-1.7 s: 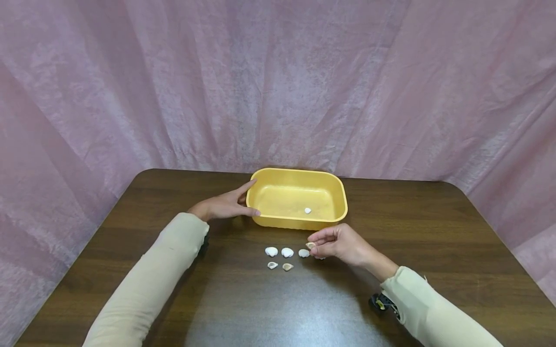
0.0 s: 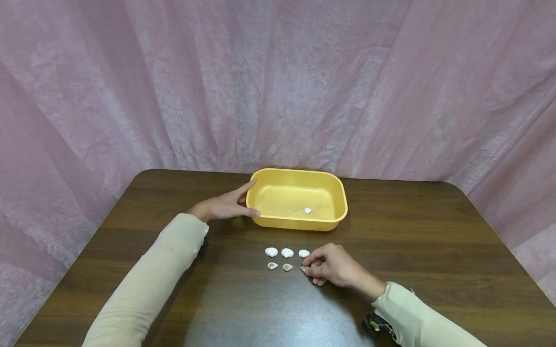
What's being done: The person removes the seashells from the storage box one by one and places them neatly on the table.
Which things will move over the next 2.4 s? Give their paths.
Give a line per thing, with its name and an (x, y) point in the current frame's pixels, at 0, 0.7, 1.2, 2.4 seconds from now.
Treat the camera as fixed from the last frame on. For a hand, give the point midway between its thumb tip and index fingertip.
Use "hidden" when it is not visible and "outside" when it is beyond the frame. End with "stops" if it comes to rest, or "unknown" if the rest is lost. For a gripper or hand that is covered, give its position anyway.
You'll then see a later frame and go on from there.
right hand: (302, 269) (301, 267) (317, 251) (316, 212)

